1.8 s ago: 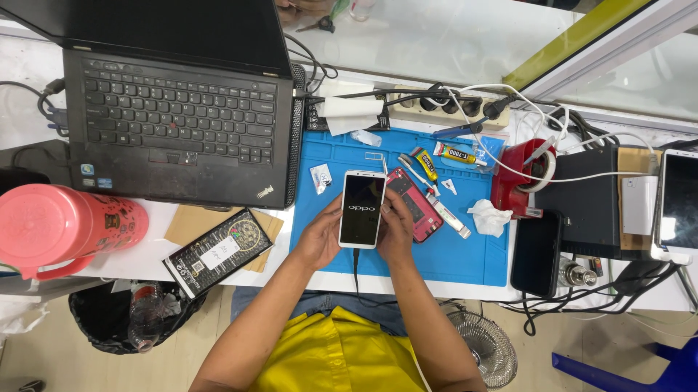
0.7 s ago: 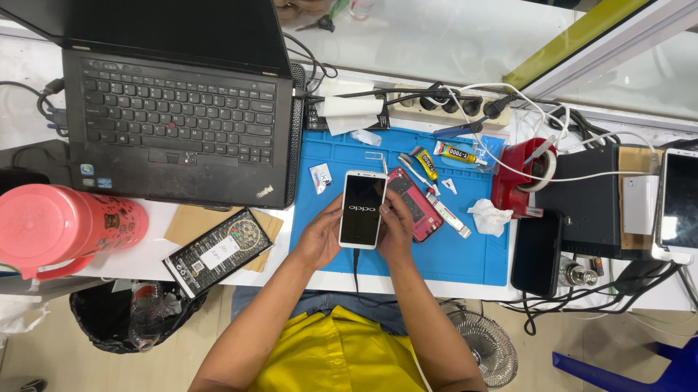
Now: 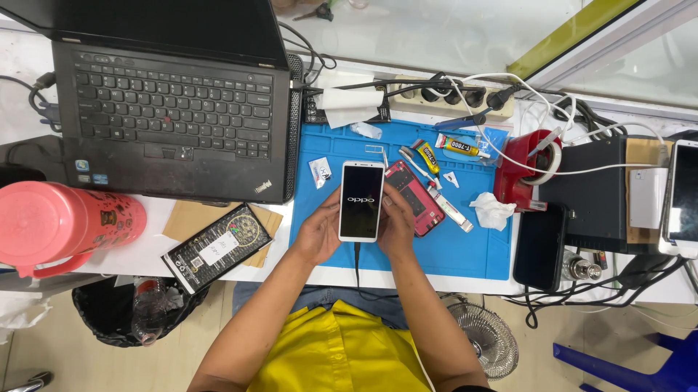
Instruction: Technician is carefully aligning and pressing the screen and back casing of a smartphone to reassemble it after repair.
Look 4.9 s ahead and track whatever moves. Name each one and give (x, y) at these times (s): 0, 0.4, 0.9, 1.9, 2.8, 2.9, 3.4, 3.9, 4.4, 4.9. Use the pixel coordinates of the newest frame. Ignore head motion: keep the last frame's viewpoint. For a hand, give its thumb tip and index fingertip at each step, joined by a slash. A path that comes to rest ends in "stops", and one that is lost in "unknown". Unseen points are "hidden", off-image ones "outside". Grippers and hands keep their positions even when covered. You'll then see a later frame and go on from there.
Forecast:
white OPPO smartphone: (361, 201) (362, 198) (361, 199) (367, 236) (366, 204) stops
left hand: (337, 208)/(350, 183) (339, 211)/(352, 180) (348, 221)/(351, 180) (349, 255)/(363, 231) (353, 225)/(360, 182) (354, 225)/(361, 182) (347, 223)/(361, 183) stops
right hand: (386, 200)/(374, 179) (373, 200)/(372, 176) (372, 201)/(374, 178) (370, 246)/(365, 232) (374, 208)/(375, 186) stops

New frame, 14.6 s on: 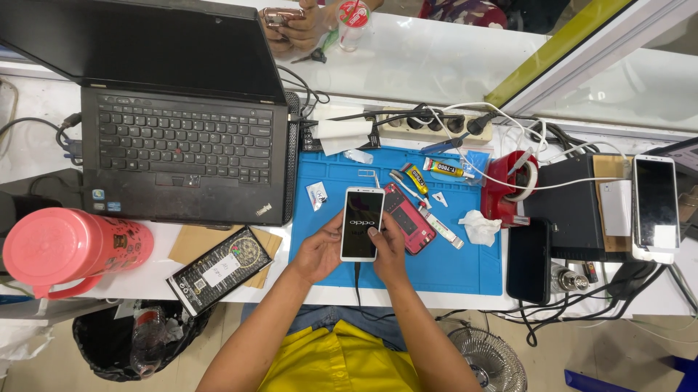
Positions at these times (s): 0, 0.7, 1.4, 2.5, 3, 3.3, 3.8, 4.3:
right hand: (369, 227)/(366, 205) (370, 226)/(365, 205) (369, 226)/(366, 203) (371, 227)/(365, 211) (371, 240)/(363, 224) (375, 240)/(368, 223) (376, 240)/(374, 218) (394, 248)/(397, 238)

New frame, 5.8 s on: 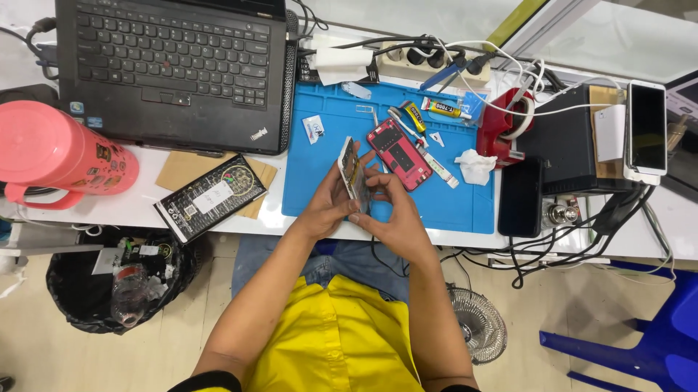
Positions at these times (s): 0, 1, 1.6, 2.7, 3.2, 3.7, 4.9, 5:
white OPPO smartphone: (353, 177) (356, 176) (368, 184) (376, 195) (377, 191) (378, 199) (379, 206) (379, 207)
left hand: (364, 205)/(356, 143) (356, 186)/(346, 144) (361, 182)/(365, 151) (380, 193)/(398, 181) (382, 196)/(398, 172) (365, 189)/(396, 172) (366, 197)/(402, 182) (364, 196)/(401, 184)
right hand: (347, 216)/(366, 183) (362, 213)/(367, 173) (375, 200)/(372, 190) (343, 239)/(371, 224) (350, 230)/(378, 218) (372, 233)/(390, 224) stops

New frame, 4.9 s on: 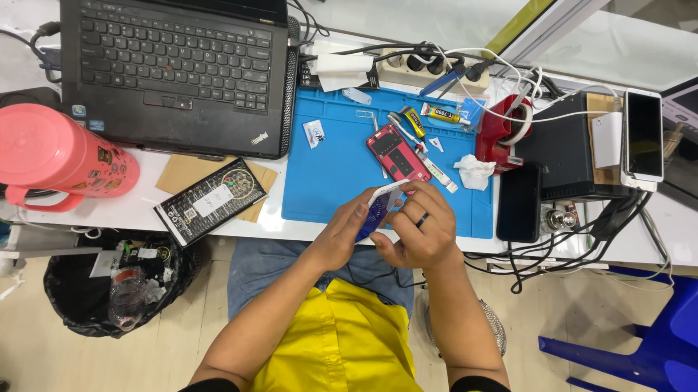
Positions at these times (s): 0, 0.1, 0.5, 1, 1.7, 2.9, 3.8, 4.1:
white OPPO smartphone: (377, 211) (377, 213) (376, 211) (374, 222) (369, 211) (364, 196) (360, 185) (363, 183)
left hand: (364, 202)/(400, 188) (362, 202)/(399, 190) (365, 194)/(389, 180) (358, 203)/(398, 221) (360, 194)/(393, 199) (367, 170)/(379, 180) (337, 157)/(387, 175) (339, 158)/(391, 174)
right hand: (366, 237)/(389, 224) (369, 237)/(388, 224) (375, 223)/(392, 221) (402, 181)/(398, 187) (388, 173)/(391, 173) (381, 154)/(384, 154) (404, 171)/(397, 170) (420, 172)/(413, 169)

